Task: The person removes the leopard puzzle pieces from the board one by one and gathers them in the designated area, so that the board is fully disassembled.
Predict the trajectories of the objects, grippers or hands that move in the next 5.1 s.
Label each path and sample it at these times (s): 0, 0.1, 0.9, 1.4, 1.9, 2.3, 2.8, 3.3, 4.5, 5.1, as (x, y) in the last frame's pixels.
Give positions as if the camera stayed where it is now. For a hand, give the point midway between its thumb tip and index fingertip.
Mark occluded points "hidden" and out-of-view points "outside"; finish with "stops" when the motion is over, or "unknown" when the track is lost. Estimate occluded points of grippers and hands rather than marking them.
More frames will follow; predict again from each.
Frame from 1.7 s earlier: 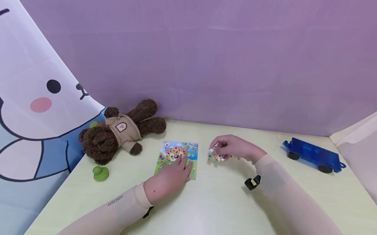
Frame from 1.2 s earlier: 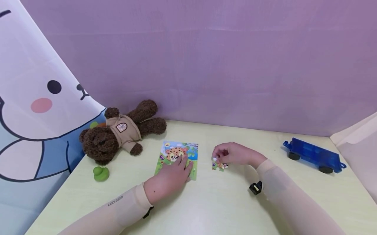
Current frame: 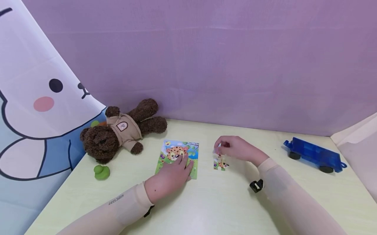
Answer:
right hand: (215, 150) (216, 146) (200, 137) (180, 147) (178, 153) (177, 155) (178, 155) (178, 154) (179, 153) (179, 146)

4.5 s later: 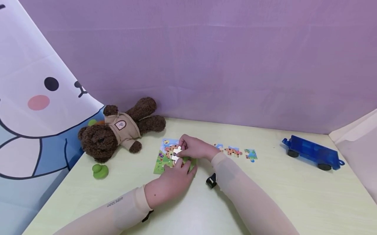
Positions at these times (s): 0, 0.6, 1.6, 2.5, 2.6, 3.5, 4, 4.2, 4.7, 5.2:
puzzle piece with leopard face: (177, 153) (178, 150) (227, 140) (235, 165) stops
right hand: (177, 152) (178, 145) (226, 135) (234, 158) (234, 158) (231, 159) (232, 147) (227, 143) (199, 145) (181, 148)

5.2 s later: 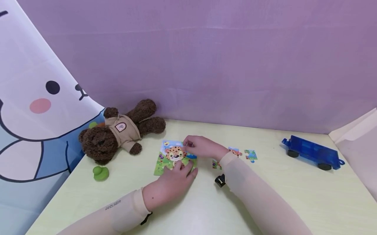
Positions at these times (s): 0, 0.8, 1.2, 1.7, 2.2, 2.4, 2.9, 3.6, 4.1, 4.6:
puzzle piece with blue pond and grass: (191, 158) (191, 158) (190, 158) (190, 159) (190, 158) (190, 157) (189, 155) (196, 146) (222, 145) (248, 164)
right hand: (181, 149) (183, 157) (183, 155) (182, 155) (182, 154) (183, 154) (183, 153) (193, 141) (220, 140) (243, 158)

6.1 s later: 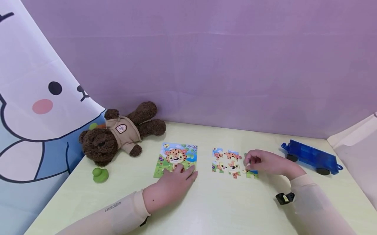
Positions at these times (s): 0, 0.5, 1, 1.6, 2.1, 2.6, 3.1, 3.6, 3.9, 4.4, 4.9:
green grass corner puzzle piece: (160, 171) (160, 171) (160, 171) (160, 171) (160, 171) (160, 171) (160, 170) (161, 170) (162, 169) (183, 154) (214, 158)
right hand: (245, 167) (240, 158) (214, 153) (170, 154) (163, 159) (163, 168) (166, 167) (163, 164) (162, 164) (182, 150) (212, 153)

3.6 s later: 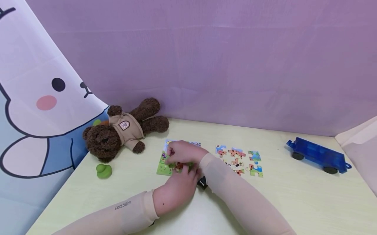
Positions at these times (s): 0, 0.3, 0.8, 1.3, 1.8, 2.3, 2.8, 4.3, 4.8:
green grass corner puzzle piece: (164, 167) (165, 166) (186, 152) (217, 156) (223, 178) (222, 184) (224, 184) hidden hidden
right hand: (166, 162) (164, 162) (185, 148) (216, 150) (222, 173) (221, 179) (221, 179) (176, 162) (176, 165)

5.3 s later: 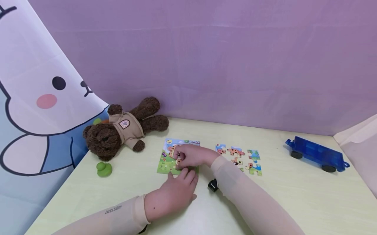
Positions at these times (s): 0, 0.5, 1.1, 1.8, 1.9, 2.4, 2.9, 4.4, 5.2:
puzzle piece with leopard body: (178, 168) (178, 168) (178, 168) (179, 168) (179, 168) (180, 163) (183, 157) (240, 180) (240, 185)
right hand: (175, 165) (175, 165) (175, 165) (175, 165) (175, 164) (175, 163) (179, 153) (236, 177) (236, 184)

